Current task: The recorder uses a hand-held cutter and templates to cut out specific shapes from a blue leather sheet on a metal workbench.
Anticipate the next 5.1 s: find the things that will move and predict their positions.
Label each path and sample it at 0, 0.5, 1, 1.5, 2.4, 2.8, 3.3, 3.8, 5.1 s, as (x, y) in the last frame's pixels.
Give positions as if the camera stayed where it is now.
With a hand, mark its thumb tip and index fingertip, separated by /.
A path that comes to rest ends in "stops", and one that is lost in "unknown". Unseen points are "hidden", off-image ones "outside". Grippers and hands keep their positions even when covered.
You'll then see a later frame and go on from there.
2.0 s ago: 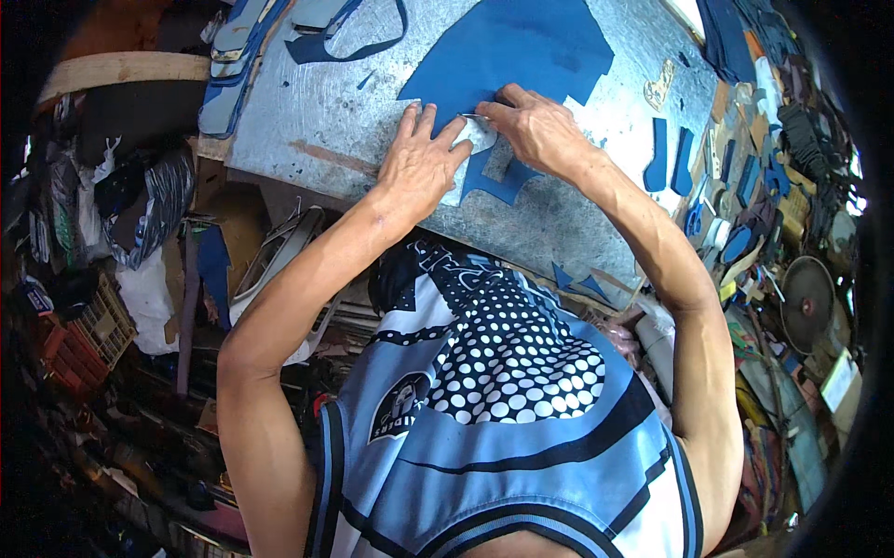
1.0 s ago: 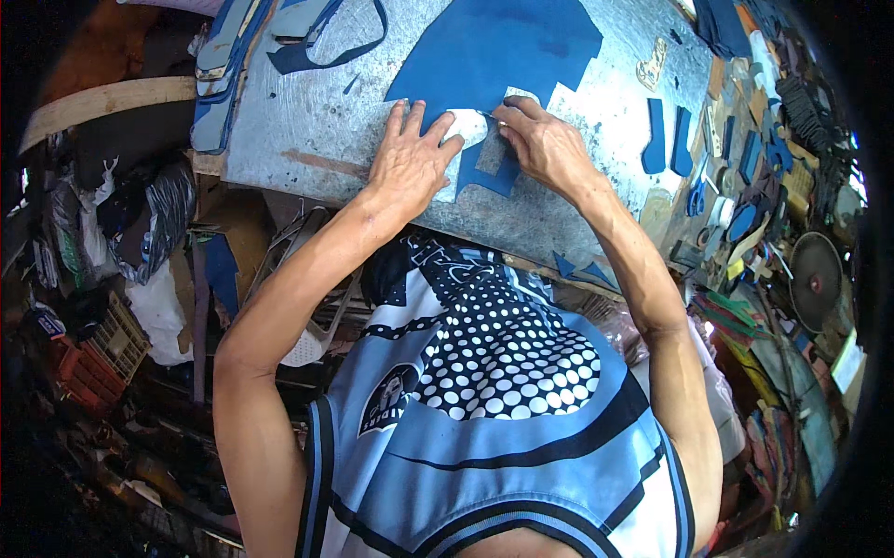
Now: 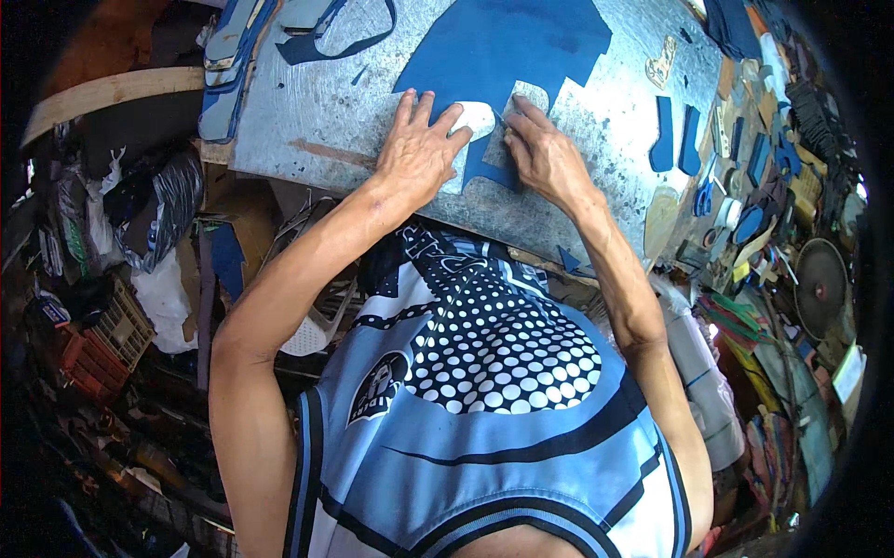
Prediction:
hand-held cutter knife: (504, 120) (510, 137) (521, 151) (520, 160) (521, 183) (517, 208) (540, 208) (544, 265) (528, 251)
silver metal template: (469, 131) (492, 135) (509, 141) (521, 143) (533, 159) (529, 161) (520, 162) (508, 149) (502, 135)
left hand: (448, 168)/(467, 131) (461, 172)/(487, 137) (477, 173)/(503, 141) (485, 175)/(518, 144) (498, 185)/(530, 157) (500, 191)/(520, 171) (496, 188)/(515, 163) (485, 187)/(498, 150) (469, 193)/(486, 181)
right hand: (514, 137)/(510, 119) (515, 149)/(516, 134) (519, 162)/(523, 157) (521, 165)/(524, 166) (521, 190)/(518, 190) (515, 208)/(521, 197) (533, 211)/(548, 195) (529, 262)/(539, 253) (513, 246)/(526, 237)

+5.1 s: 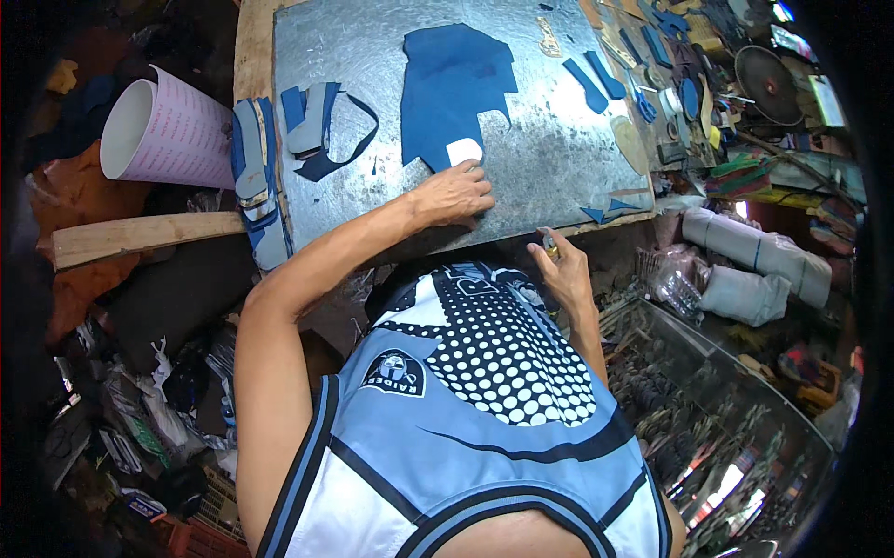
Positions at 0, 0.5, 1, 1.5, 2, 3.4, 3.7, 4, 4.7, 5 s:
hand-held cutter knife: (549, 244) (559, 223) (565, 177) (604, 97) (634, 164) (584, 278) (579, 297) (585, 234) (599, 214) (633, 197)
large blue leather sheet: (451, 88) (451, 88) (451, 88) (451, 88) (377, 98) (436, 116) (444, 115) (426, 109) stops
silver metal template: (465, 156) (497, 163) (533, 172) (553, 71) stops
blue leather cut-out piece: hidden hidden (535, 142) (549, 76) stops
yellowish oval template: (629, 144) (629, 144) (629, 144) (629, 144) (611, 154) (525, 232) (534, 252) (523, 184) (555, 173) (613, 149)
left hand: (472, 220)/(481, 202) (550, 202)/(534, 193) (488, 156)/(489, 143) (358, 188)/(340, 175) (334, 161)/(317, 152) (393, 90)/(383, 56) (421, 104)/(399, 65) (492, 218)/(482, 162) (419, 73)/(398, 43) (497, 200)/(489, 155)
right hand: (532, 247)/(544, 232) (539, 218)/(537, 206) (554, 175)/(550, 156) (594, 99)/(603, 86) (613, 162)/(644, 146) (578, 246)/(596, 226) (577, 268)/(598, 247) (576, 201)/(595, 177) (588, 185)/(596, 166) (634, 167)/(642, 154)

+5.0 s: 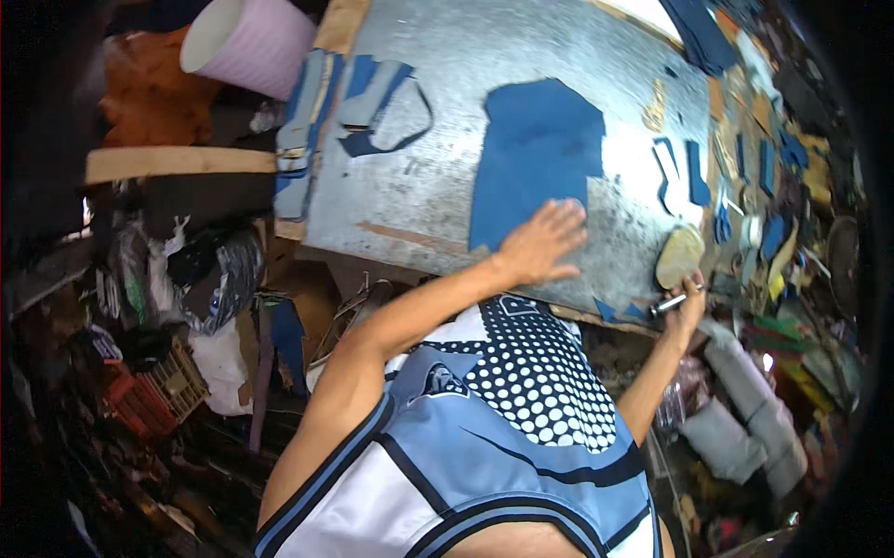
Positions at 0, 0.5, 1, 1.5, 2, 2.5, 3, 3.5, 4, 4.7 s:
hand-held cutter knife: (673, 301) (678, 295) (694, 266) (679, 192) (715, 182) (719, 196) (671, 197) (514, 238) (518, 255) (521, 255)
silver metal template: (669, 174) (669, 174) (669, 174) (682, 177) (705, 183) (701, 175) (646, 168) (509, 110) (343, 82) (308, 41)
blue leather cut-out piece: (665, 179) (665, 179) (665, 179) (680, 182) (711, 169) (697, 185) (612, 177) (420, 183) (356, 89) (328, 37)
left hand: (575, 265)/(583, 222) (384, 98)/(351, 76) (398, 106)/(371, 79) (393, 148)/(356, 119) (365, 153)/(326, 129) (367, 165)/(323, 145) (405, 183)/(375, 158) (438, 213)/(434, 182) (341, 95)/(351, 87) (300, 48)/(316, 41)
right hand: (685, 276)/(693, 267) (689, 260)/(695, 255) (686, 258)/(691, 252) (671, 194)/(679, 191) (697, 187)/(700, 189) (706, 196)/(716, 196) (658, 183)/(658, 192) (483, 218)/(482, 202) (496, 222)/(496, 209) (501, 217)/(502, 206)

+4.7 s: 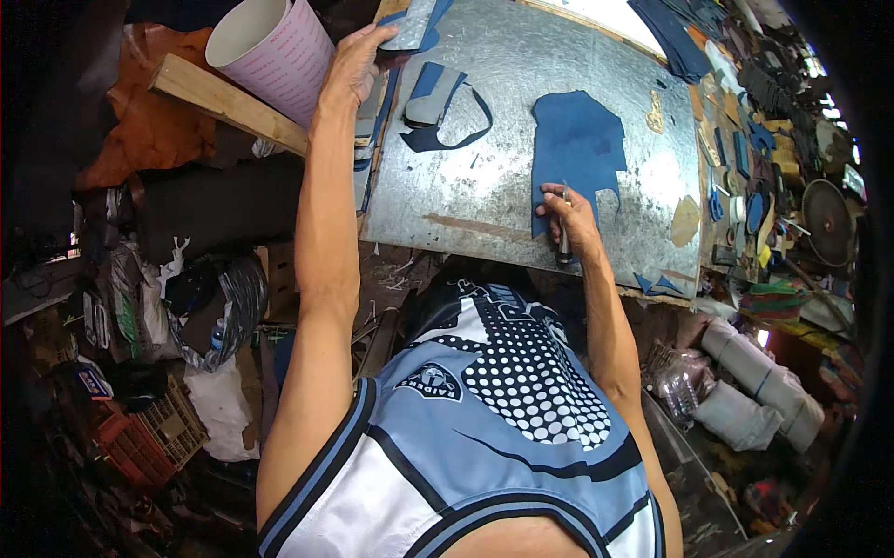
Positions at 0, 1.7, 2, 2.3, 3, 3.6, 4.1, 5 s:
hand-held cutter knife: (563, 227) (553, 229) (549, 229) (546, 232) (544, 231) (652, 181) (705, 159) hidden
silver metal template: (412, 24) (415, 90) stops
long curved blue leather strip: (458, 144) (487, 164) (463, 278) hidden hidden hidden hidden hidden
left hand: (394, 30)/(404, 28) (480, 198)/(471, 186) (452, 320)/(444, 314) (442, 357)/(437, 356) (467, 208)/(440, 183) (437, 210)/(409, 185) unknown
right hand: (548, 195)/(543, 189) (537, 205)/(528, 197) (535, 208)/(525, 201) (531, 212)/(520, 207) (528, 211)/(517, 209) (646, 177)/(639, 172) (699, 156)/(707, 147) (674, 146)/(677, 136)

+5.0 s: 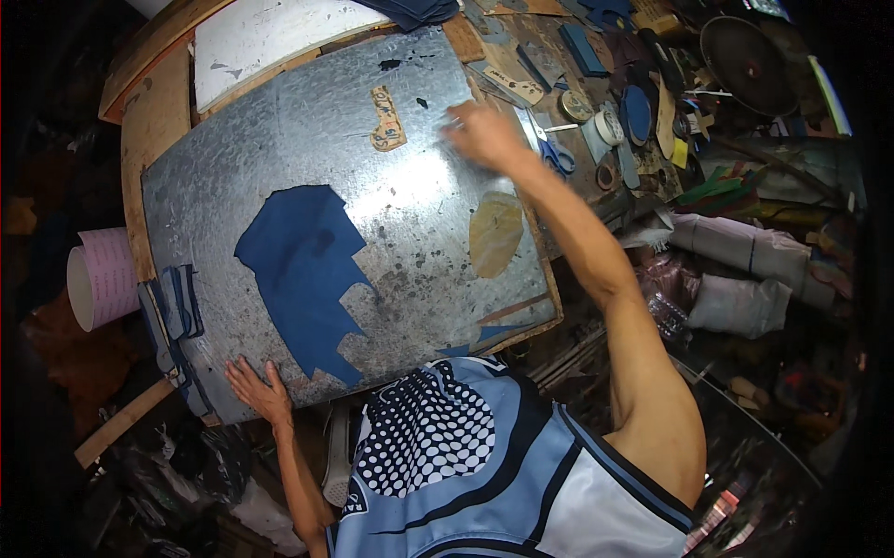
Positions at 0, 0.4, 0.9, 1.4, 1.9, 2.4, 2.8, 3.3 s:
hand-held cutter knife: hidden hidden (415, 172) (430, 306) (431, 372) (407, 398) (388, 366) (399, 337)
brown cardboard template with writing: (386, 119) (380, 114) (388, 152) (393, 271) (395, 342) (350, 396) (324, 367) (341, 318)
right hand: (444, 131)/(449, 110) (374, 150)/(380, 138) (409, 177)/(407, 157) (430, 311)/(419, 281) (426, 373)/(422, 350) (377, 368)/(379, 353) (366, 369)/(365, 359) (376, 338)/(375, 330)

